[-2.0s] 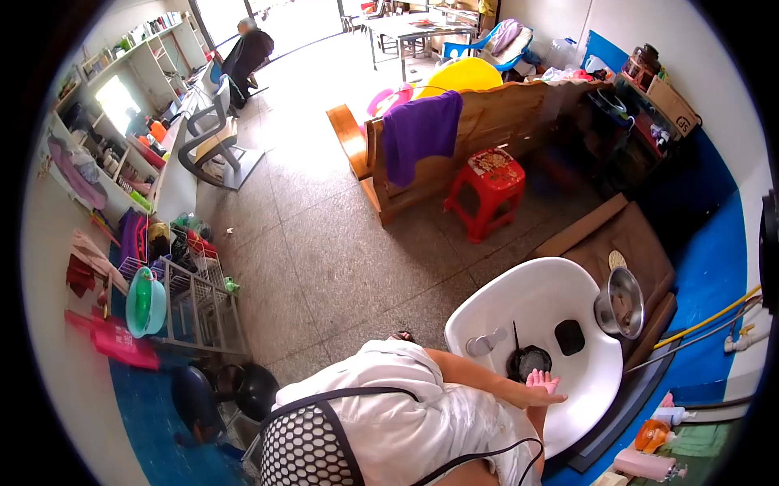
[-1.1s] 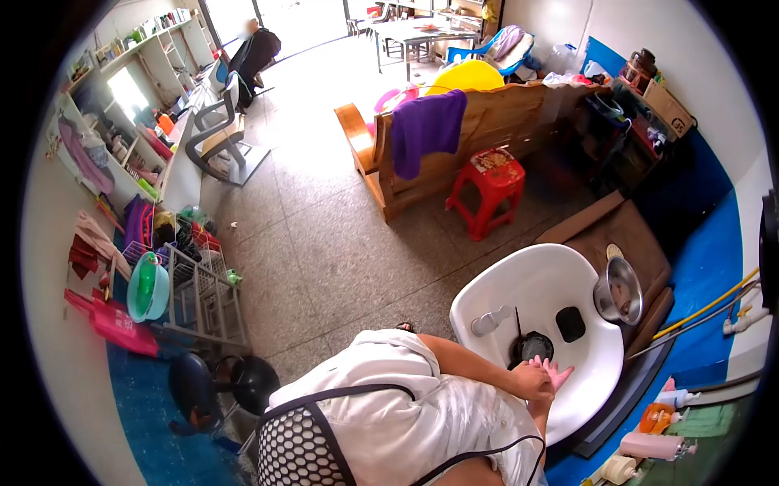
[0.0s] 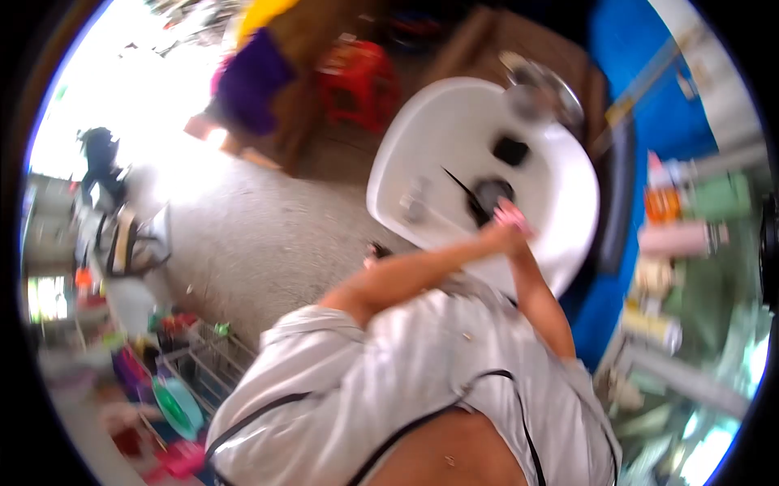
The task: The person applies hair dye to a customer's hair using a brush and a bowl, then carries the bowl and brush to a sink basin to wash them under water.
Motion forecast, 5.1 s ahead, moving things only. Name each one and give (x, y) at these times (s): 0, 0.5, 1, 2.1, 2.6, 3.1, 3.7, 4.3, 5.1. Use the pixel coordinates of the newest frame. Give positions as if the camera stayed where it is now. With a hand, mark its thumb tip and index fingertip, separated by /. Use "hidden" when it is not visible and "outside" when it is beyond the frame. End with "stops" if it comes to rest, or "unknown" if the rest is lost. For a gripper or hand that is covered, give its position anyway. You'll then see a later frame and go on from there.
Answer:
black dye mixing bowl: (492, 197) (492, 197) (492, 197) (492, 197) (492, 197) (494, 196) (500, 203) (488, 213) (523, 210)
black tint brush: (463, 187) (463, 187) (463, 187) (463, 190) (489, 221) (486, 194) (510, 211) (502, 234) (518, 211)
black sink spray head: (481, 224) (495, 216) (509, 192) (543, 255) (534, 262) stops
left hand: (527, 233)/(515, 229) (462, 192)/(460, 184) (442, 191)/(433, 189) (448, 178)/(446, 180) (480, 198)/(473, 198) (481, 184)/(480, 180) (498, 190)/(497, 191) (490, 204)/(488, 203) (514, 199)/(520, 196)
right hand: (509, 211)/(502, 202) (504, 228)/(504, 224) (512, 217)/(518, 197) (528, 228)/(541, 221) (502, 209)/(497, 209) (490, 200)/(491, 206) (507, 213)/(507, 219) (498, 222)/(499, 224) (519, 212)/(516, 218)

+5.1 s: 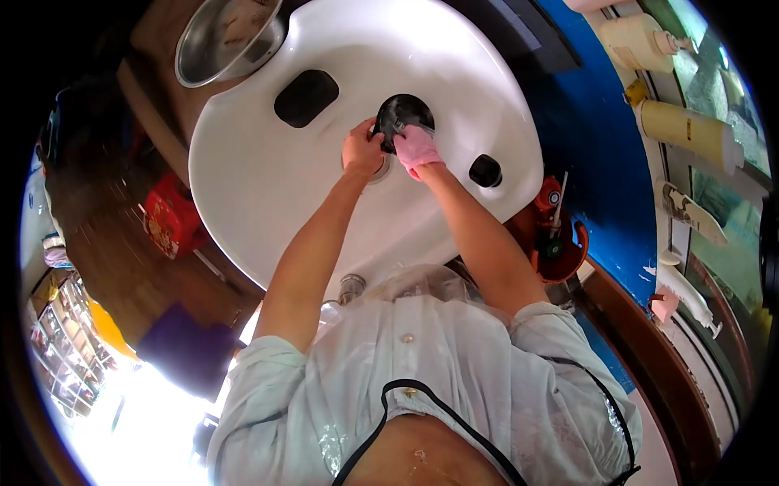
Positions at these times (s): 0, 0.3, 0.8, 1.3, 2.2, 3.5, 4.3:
black dye mixing bowl: (403, 120) (402, 124) (406, 124) (400, 117) (397, 126) (400, 129) (395, 135)
black tint brush: (400, 129) (402, 128) (408, 143) (414, 132) hidden hidden (421, 123)
right hand: (402, 135)/(409, 138) (401, 136)/(406, 139) (400, 146)/(402, 146) (409, 148)/(412, 147) (412, 148)/(410, 147) (408, 131)/(411, 127) (418, 139)/(418, 140)

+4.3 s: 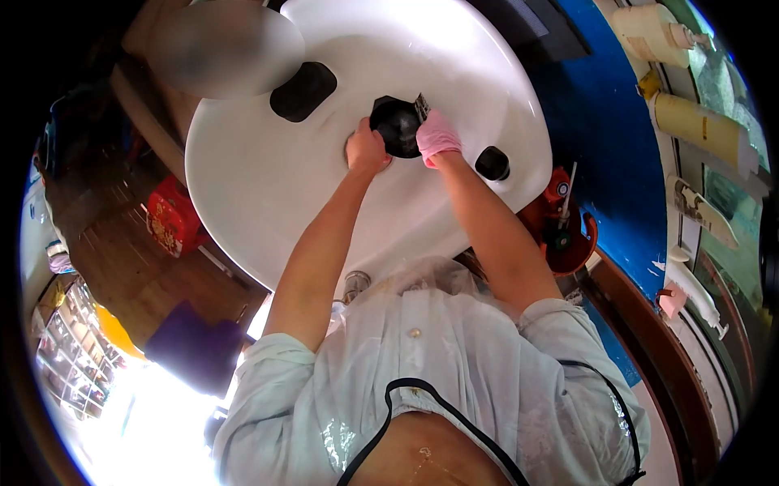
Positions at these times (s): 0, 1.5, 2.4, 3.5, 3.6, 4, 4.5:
black dye mixing bowl: (397, 126) (418, 106) (415, 108) (411, 109) (408, 114) (421, 116) (420, 117)
black tint brush: (424, 113) (424, 110) (431, 113) (407, 117) (424, 122) (429, 119) (416, 122)
left hand: (375, 133)/(372, 124) (410, 125)/(400, 119) (405, 124)/(397, 118) (398, 128)/(395, 122) (398, 128)/(393, 121) (408, 134)/(404, 127) (404, 129)/(403, 127)

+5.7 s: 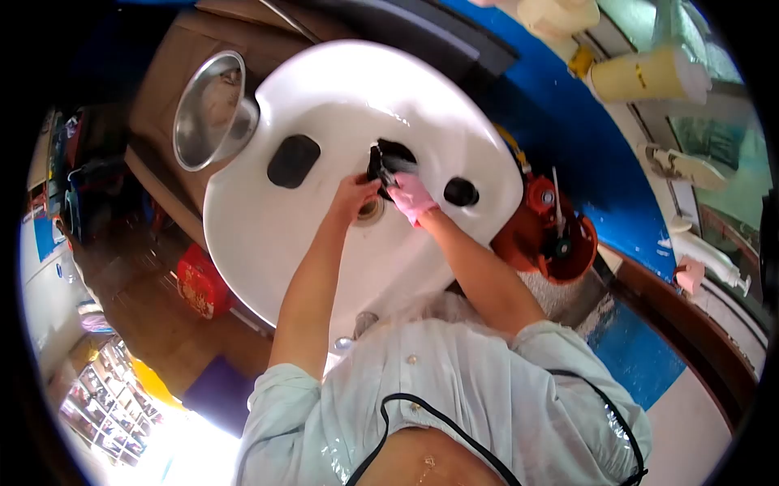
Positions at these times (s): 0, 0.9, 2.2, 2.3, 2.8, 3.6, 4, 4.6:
black dye mixing bowl: (392, 164) (412, 157) (391, 150) (385, 160) (360, 210) (350, 215) stops
black tint brush: (392, 177) (421, 212) (432, 173) (431, 169) (435, 149) (383, 146) (361, 146) (361, 146)
left hand: (379, 180)/(380, 176) (393, 173)/(397, 168) (367, 178)/(363, 169) (362, 181)/(355, 177) (336, 239)/(327, 221) (300, 433)/(286, 430) (374, 437)/(367, 437) (274, 408)/(271, 404)
right hand: (393, 184)/(393, 182) (417, 196)/(416, 186) (417, 177)/(406, 168) (415, 174)/(409, 166) (426, 178)/(425, 173) (385, 197)/(368, 188) (393, 257)/(385, 248) (362, 240)/(373, 248)

